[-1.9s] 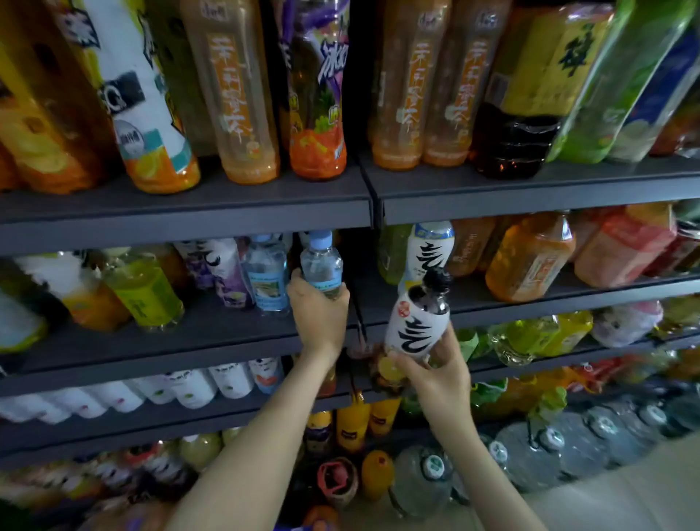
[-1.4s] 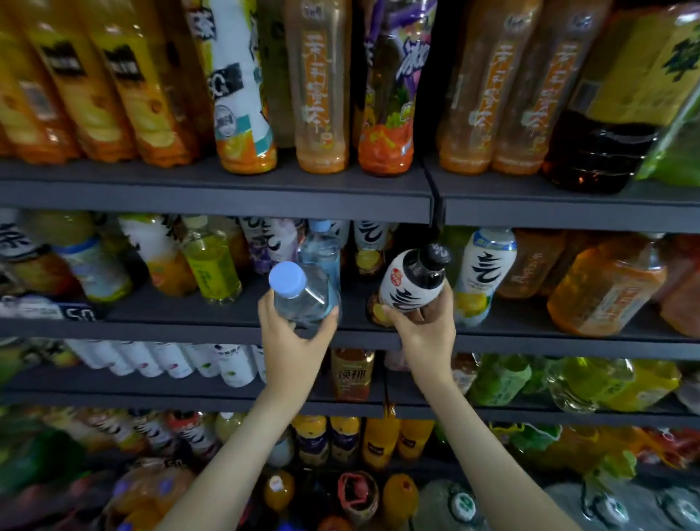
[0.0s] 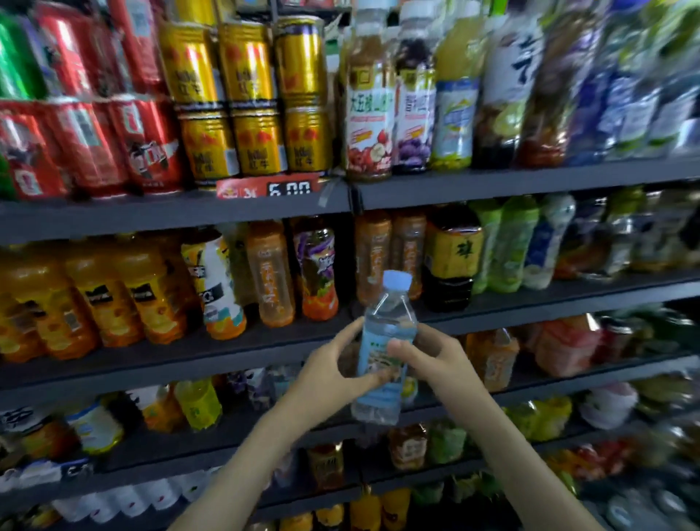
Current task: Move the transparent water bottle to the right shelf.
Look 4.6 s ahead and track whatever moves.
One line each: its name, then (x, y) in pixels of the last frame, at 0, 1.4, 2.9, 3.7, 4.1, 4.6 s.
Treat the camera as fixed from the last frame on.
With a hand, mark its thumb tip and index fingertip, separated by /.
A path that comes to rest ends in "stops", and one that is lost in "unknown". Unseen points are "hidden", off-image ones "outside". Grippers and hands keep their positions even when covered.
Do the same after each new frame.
clear water bottle with blue cap: (385, 350) outside outside outside hidden hidden
left hand: (397, 371)/(376, 316) outside outside outside outside outside
right hand: (388, 342)/(380, 327) outside outside outside outside outside

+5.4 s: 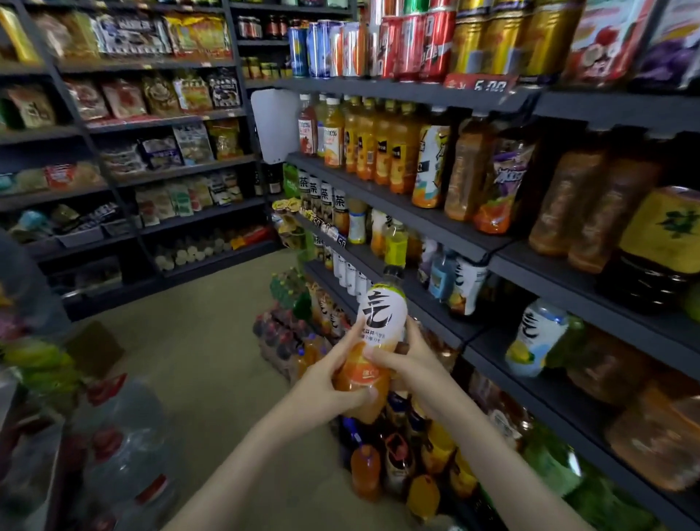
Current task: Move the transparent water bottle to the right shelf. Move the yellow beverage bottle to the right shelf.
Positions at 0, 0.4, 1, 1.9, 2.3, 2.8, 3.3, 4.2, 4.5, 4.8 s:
orange beverage bottle with white label: (372, 348) (342, 267) (377, 266) (400, 250) (397, 244) (393, 242) (393, 242) hidden hidden hidden
clear beverage bottle with yellow label and cap: (396, 247) (396, 247) (396, 247) (365, 241) (350, 237) (346, 243) (355, 265) outside hidden hidden
left hand: (378, 390)/(366, 315) (337, 296)/(339, 254) (358, 250)/(362, 241) (366, 247)/(362, 234) (353, 240)/(352, 229) (343, 244)/(348, 237) (343, 263)/(371, 264) outside unknown
right hand: (364, 351)/(381, 312) (337, 274)/(347, 269) (369, 266)/(394, 270) (392, 254)/(412, 250) (384, 246)/(410, 249) (331, 234)/(355, 241) (358, 253)/(371, 261) outside unknown

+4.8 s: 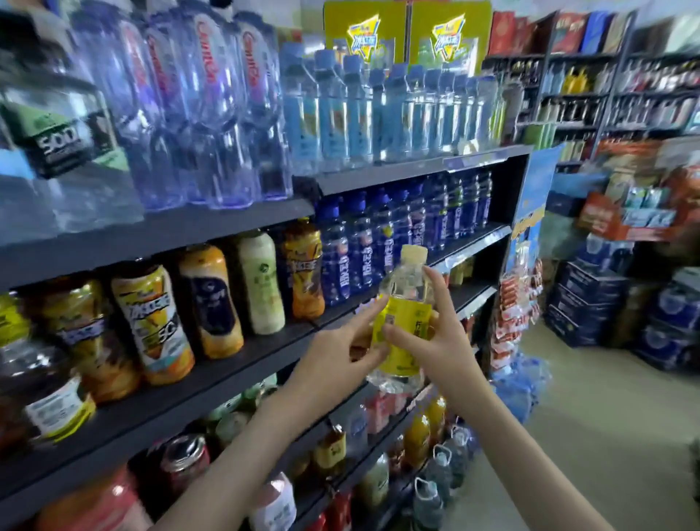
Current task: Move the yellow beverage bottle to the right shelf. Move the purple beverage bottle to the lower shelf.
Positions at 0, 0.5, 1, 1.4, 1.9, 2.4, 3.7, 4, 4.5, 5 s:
clear beverage bottle with yellow label and cap: (402, 322) (481, 216) (545, 169) (566, 139) (544, 118) (531, 118) (553, 123) hidden hidden hidden
purple beverage bottle with white label: hidden (512, 111) (512, 111) (512, 111) (506, 104) (521, 104) (540, 201) (546, 264) (550, 416) outside
left hand: (390, 344)/(392, 291) (463, 224)/(465, 200) (528, 172)/(515, 150) (528, 128)/(514, 115) (506, 117)/(500, 102) (527, 119)/(513, 113) (548, 208)/(537, 205) (556, 260)/(518, 264) (565, 406)/(537, 419) outside
right hand: (385, 326)/(419, 263) (472, 221)/(494, 180) (540, 173)/(563, 141) (565, 140)/(583, 118) (543, 121)/(548, 110) (529, 119)/(531, 109) (553, 197)/(521, 177) (553, 261)/(528, 228) (552, 405)/(479, 380) outside

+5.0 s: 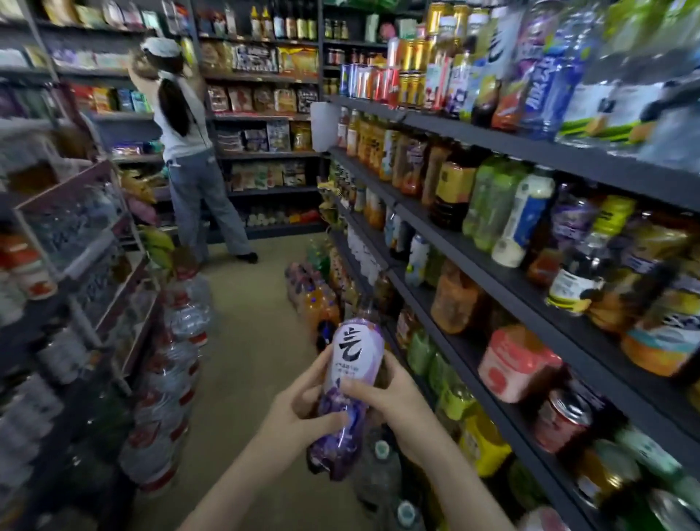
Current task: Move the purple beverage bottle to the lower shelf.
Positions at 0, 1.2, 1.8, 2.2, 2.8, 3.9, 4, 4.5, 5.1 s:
purple beverage bottle with white label: (347, 389) (333, 170) (337, 167) (332, 177) (345, 205) (364, 235) (365, 231) (377, 219) (377, 211)
clear water bottle with blue cap: hidden hidden (362, 191) (362, 191) (362, 191) (361, 208) (348, 201) (337, 188) (335, 184)
left hand: (355, 423)/(333, 349) (327, 177)/(334, 171) (331, 173)/(338, 164) (329, 185)/(339, 180) (342, 207)/(352, 203) (379, 228)/(382, 214) (368, 224)/(367, 209) (350, 206)/(356, 196) (347, 201)/(355, 191)
right hand: (338, 389)/(352, 347) (334, 174)/(344, 168) (340, 171)/(348, 169) (333, 181)/(344, 181) (345, 210)/(357, 213) (362, 237)/(374, 241) (362, 234)/(376, 238) (374, 222)/(389, 221) (372, 221)/(387, 218)

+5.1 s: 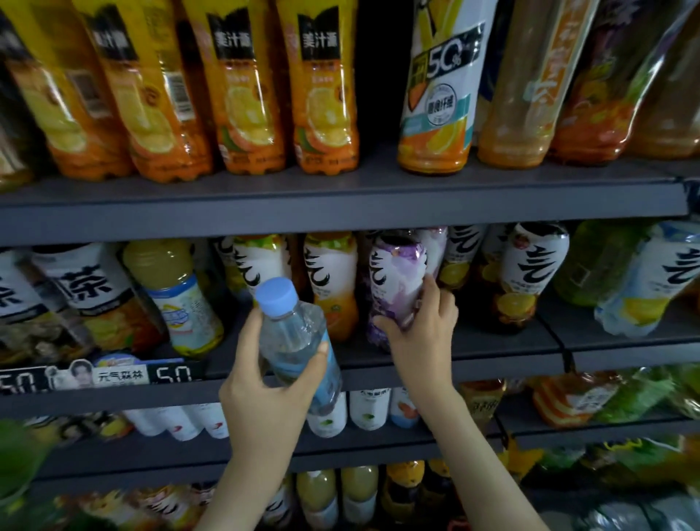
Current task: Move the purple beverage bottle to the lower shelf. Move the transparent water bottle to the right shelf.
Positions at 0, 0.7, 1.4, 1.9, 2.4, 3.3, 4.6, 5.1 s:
purple beverage bottle with white label: (396, 285) (373, 272) hidden hidden hidden hidden hidden hidden
clear water bottle with blue cap: (297, 348) (234, 361) hidden hidden hidden hidden outside hidden
left hand: (320, 351)/(264, 296) (303, 323)/(258, 277) outside unknown
right hand: (375, 319)/(421, 277) (295, 405)/(313, 340) outside unknown

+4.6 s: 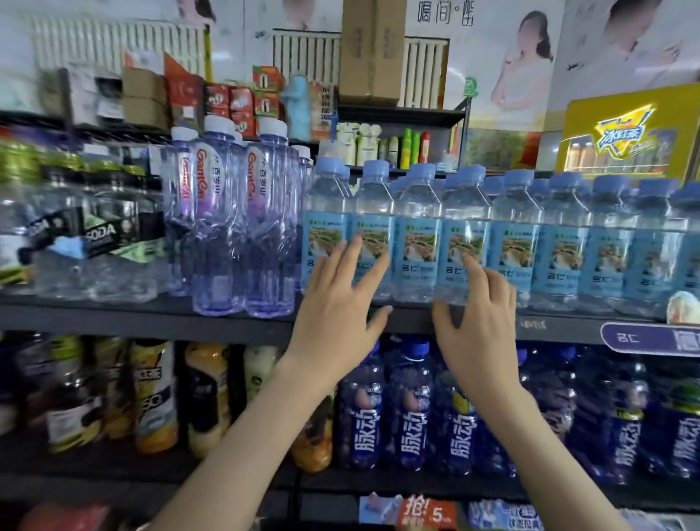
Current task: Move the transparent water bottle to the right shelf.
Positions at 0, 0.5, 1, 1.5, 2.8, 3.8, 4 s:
left hand: (390, 304)/(386, 247) outside/(91, 501) outside outside outside outside outside
right hand: (438, 300)/(463, 257) (118, 528)/(136, 491) outside outside outside outside outside

